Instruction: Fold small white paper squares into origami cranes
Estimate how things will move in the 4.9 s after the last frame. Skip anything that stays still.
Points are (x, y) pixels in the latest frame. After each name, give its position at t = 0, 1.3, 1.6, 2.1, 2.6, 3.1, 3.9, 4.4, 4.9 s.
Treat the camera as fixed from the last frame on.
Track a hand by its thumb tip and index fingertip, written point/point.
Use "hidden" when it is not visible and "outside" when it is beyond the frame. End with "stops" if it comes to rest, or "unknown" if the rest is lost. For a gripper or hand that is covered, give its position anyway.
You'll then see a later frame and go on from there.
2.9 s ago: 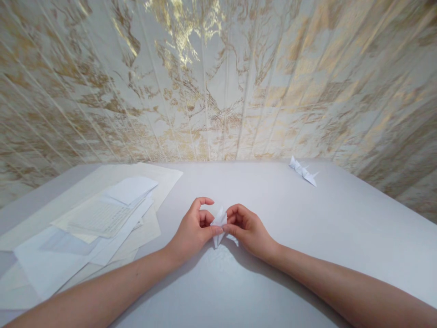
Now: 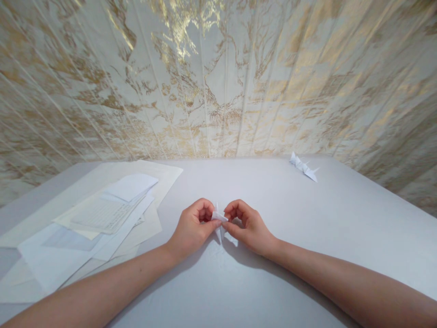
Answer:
partly folded white origami paper: (219, 220) (219, 236) (223, 222) (219, 218) (219, 215) (220, 215) (219, 216) (219, 214) (221, 213)
left hand: (223, 221)/(213, 218) (220, 213)/(215, 225) (222, 219)/(214, 214) (219, 217)/(214, 217) (220, 217)/(213, 218) (220, 216)/(213, 213) (220, 218)/(212, 220) (221, 215)/(221, 222) (220, 213)/(224, 222)
right hand: (224, 223)/(226, 219) (222, 230)/(228, 234) (225, 218)/(231, 224) (225, 221)/(227, 226) (228, 221)/(227, 224) (228, 219)/(226, 216) (224, 222)/(224, 217) stops

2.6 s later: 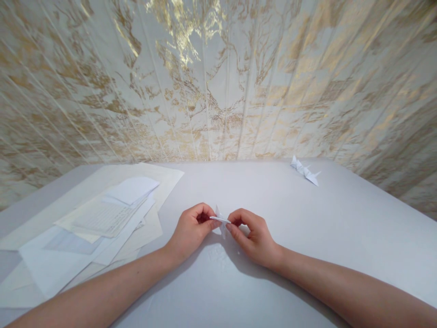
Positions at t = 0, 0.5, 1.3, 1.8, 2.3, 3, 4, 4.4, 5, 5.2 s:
partly folded white origami paper: (220, 220) (221, 219) (220, 221) (220, 218) (222, 217) (229, 216) (225, 220) (228, 213) stops
left hand: (221, 221)/(214, 223) (221, 221)/(214, 217) (221, 222)/(213, 224) (222, 219)/(222, 226) (222, 218)/(225, 226) (223, 222)/(219, 213) (222, 213)/(218, 220) (228, 208)/(221, 214) (226, 211)/(228, 219) (225, 209)/(229, 218)
right hand: (229, 225)/(228, 229) (229, 223)/(228, 220) (225, 227)/(225, 221) (226, 226)/(222, 226) (228, 224)/(224, 224) (232, 209)/(232, 213) (230, 214)/(231, 213) (231, 210)/(235, 208) (230, 213)/(231, 210) (228, 217)/(229, 210)

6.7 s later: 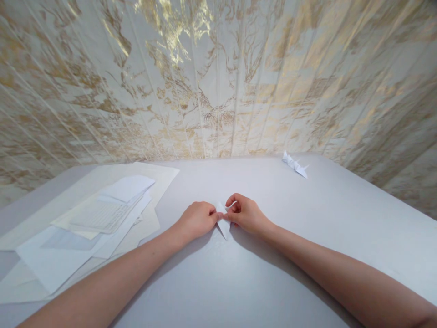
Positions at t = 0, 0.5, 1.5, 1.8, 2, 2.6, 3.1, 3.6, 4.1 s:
left hand: (220, 214)/(212, 225) (220, 214)/(212, 212) (215, 220)/(221, 225) (220, 226)/(219, 225) (219, 219)/(217, 225) (219, 221)/(218, 223) (218, 217)/(214, 223) (217, 223)/(215, 222) (217, 215)/(215, 219)
right hand: (226, 217)/(227, 208) (228, 218)/(225, 214) (230, 232)/(219, 222) (225, 235)/(221, 222) (227, 223)/(223, 225) (227, 217)/(231, 224) (225, 217)/(227, 220) stops

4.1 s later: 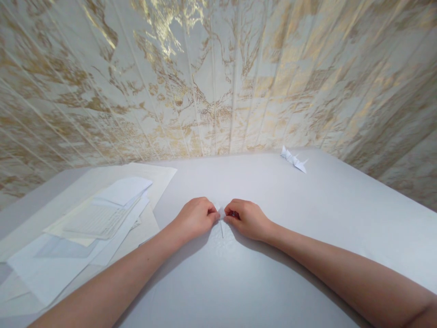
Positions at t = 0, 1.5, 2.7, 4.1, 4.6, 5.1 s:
left hand: (217, 214)/(216, 218) (214, 215)/(212, 219) (213, 215)/(210, 220) (214, 215)/(211, 214) (214, 217)/(214, 204) (216, 216)/(213, 208)

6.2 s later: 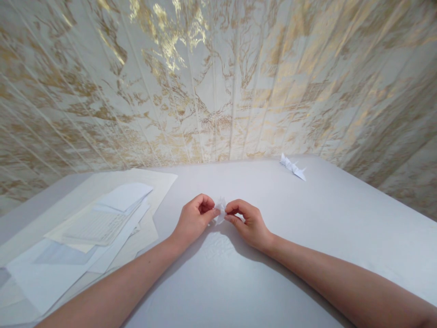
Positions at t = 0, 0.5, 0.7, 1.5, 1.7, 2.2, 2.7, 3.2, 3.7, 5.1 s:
partly folded white origami paper: (220, 211) (221, 213) (221, 214) (220, 213) (219, 212) (218, 212) (221, 218) (221, 227) (224, 234) (225, 234)
left hand: (219, 211)/(213, 210) (216, 210)/(213, 215) (218, 212)/(213, 215) (228, 224)/(221, 218) (226, 222)/(220, 219) (224, 221)/(219, 220) (222, 221)/(221, 223) (223, 218)/(213, 227) (226, 227)/(217, 235) (221, 245)/(221, 243)
right hand: (227, 215)/(226, 215) (228, 216)/(229, 221) (225, 217)/(229, 220) (219, 229)/(226, 221) (221, 225)/(225, 220) (223, 223)/(223, 219) (224, 218)/(223, 211) (223, 217)/(231, 226) (224, 218)/(229, 224) (232, 237)/(233, 242)

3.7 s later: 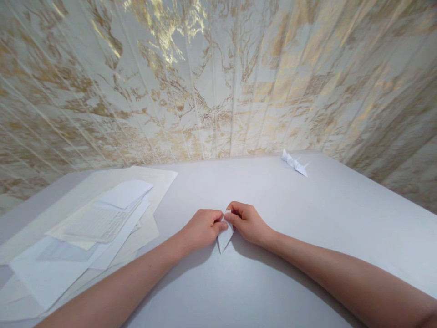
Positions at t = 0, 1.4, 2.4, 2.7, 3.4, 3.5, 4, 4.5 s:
partly folded white origami paper: (225, 231) (226, 231) (226, 225) (226, 226) (226, 224) (226, 224) (228, 223) (225, 219)
left hand: (226, 224)/(218, 232) (222, 242)/(222, 240) (223, 224)/(219, 229) (223, 223)/(218, 228) (223, 227)/(219, 223) (222, 227)/(220, 222) (226, 228)/(225, 226) (222, 224)/(222, 214)
right hand: (225, 214)/(230, 221) (233, 234)/(233, 239) (229, 225)/(232, 231) (230, 226)/(234, 230) (230, 227)/(233, 225) (231, 227)/(233, 222) (233, 227)/(233, 226) (229, 224)/(232, 229)

